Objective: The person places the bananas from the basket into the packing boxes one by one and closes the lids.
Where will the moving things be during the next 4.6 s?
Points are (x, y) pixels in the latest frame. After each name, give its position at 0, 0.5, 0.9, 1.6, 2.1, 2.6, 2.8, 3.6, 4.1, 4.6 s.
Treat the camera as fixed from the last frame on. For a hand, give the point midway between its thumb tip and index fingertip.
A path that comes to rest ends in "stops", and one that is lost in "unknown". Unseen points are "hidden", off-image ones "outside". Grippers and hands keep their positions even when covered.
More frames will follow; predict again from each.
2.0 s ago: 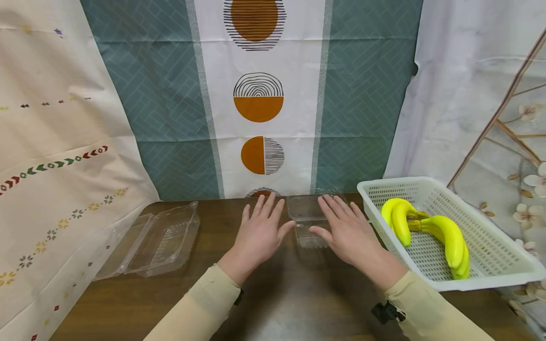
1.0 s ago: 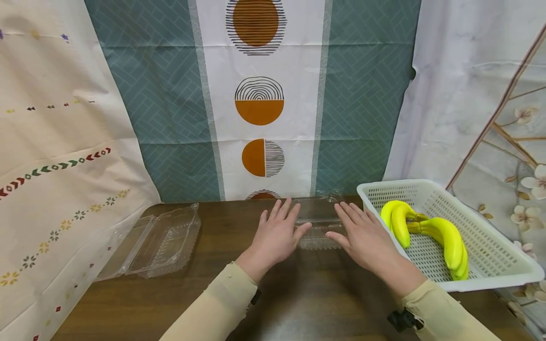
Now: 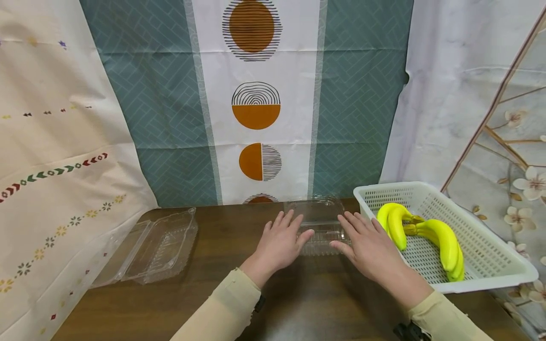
clear plastic clamshell box: (318, 236) (318, 236) (318, 236) (318, 236) (318, 236) (321, 239) (318, 239) (302, 239) (293, 239) (284, 238)
left hand: (305, 225) (304, 231) (302, 236) (301, 243) (300, 249) unknown
right hand: (333, 231) (333, 235) (332, 239) (336, 244) (337, 248) (339, 251) (337, 252) (322, 251) (312, 250) unknown

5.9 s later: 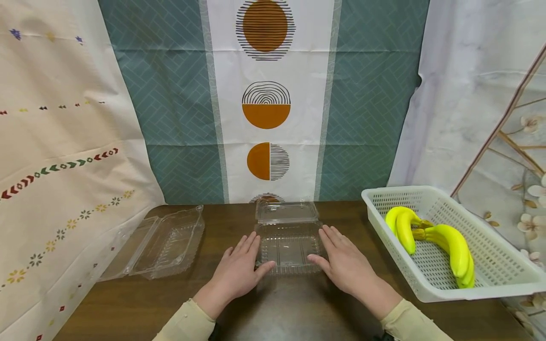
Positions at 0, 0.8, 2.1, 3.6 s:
right hand: (314, 245) (332, 231) (372, 219) (425, 218)

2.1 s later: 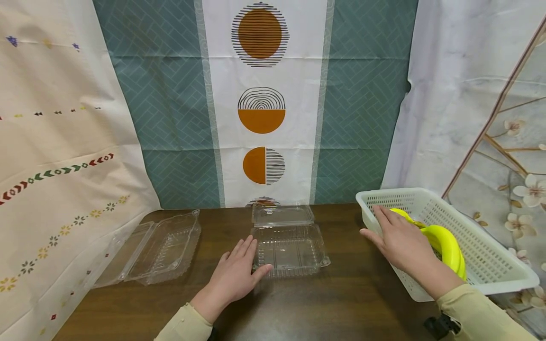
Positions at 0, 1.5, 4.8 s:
right hand: (366, 220) (418, 219) unknown

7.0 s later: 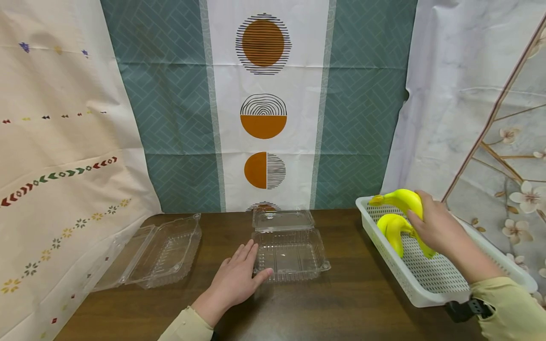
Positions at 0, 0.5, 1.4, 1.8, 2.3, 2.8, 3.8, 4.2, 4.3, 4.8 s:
yellow banana: (413, 205) (390, 200) (358, 201) (344, 204) (334, 206) (321, 209) (300, 216) (295, 220) (293, 221) (289, 226)
right hand: (413, 200) (388, 196) (353, 200) (340, 202) (329, 204) (317, 208) (295, 217) (290, 220) (288, 221) (286, 227)

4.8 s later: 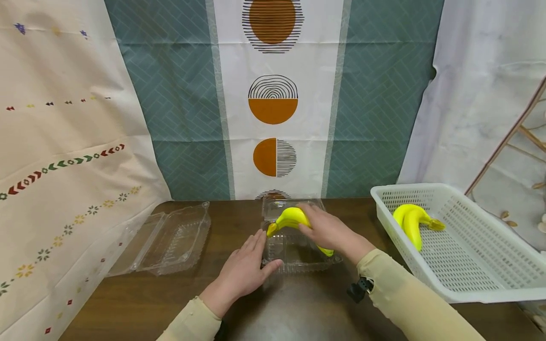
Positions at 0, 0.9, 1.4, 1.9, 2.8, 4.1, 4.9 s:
yellow banana: (299, 218) (296, 230) (295, 232) stops
right hand: (296, 218) (291, 230) (288, 231) (289, 230) (294, 223) (317, 212) (320, 211)

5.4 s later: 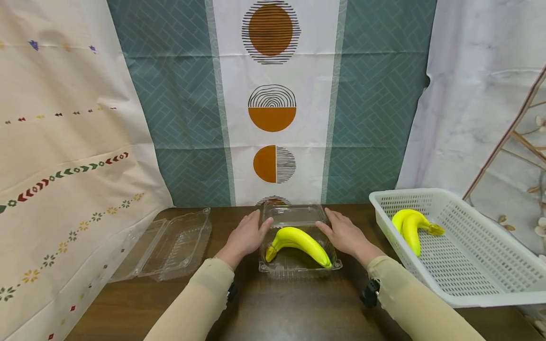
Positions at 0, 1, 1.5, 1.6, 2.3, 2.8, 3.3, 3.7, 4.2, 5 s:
clear plastic clamshell box: (297, 243) (297, 242) (297, 241) (297, 242) (297, 240) (297, 237) (297, 235) stops
right hand: (320, 217) (319, 219) (318, 221) (318, 221) (318, 221) (318, 219) (319, 217) (319, 212) (320, 210) (322, 203)

